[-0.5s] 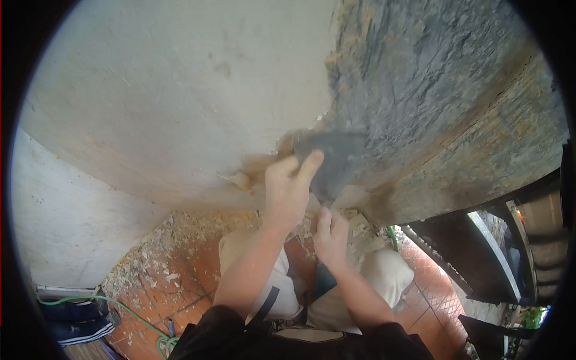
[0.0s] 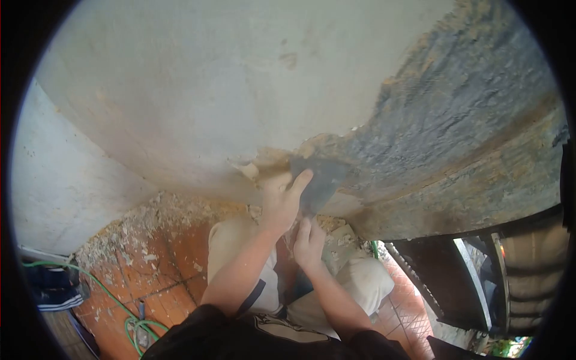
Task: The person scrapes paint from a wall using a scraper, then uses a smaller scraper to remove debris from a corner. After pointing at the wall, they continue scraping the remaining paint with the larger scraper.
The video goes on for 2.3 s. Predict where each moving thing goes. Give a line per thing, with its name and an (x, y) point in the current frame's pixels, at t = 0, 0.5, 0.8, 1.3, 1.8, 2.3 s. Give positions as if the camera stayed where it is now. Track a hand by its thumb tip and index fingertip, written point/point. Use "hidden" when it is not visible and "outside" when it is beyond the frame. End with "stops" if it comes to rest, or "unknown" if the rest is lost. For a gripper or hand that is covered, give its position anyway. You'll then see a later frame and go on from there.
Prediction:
wide metal paint scraper: (318, 184) (320, 183) (321, 180) (315, 183) (310, 178) (356, 179)
left hand: (302, 174)/(301, 188) (305, 170)/(304, 192) (304, 161)/(310, 180) (299, 163)/(307, 175) (303, 175)/(314, 179) (342, 179)/(355, 184)
right hand: (303, 218)/(299, 225) (314, 212)/(311, 223) (312, 216)/(312, 221) (305, 217)/(305, 221) (305, 220)/(305, 221) (375, 225)/(373, 214)

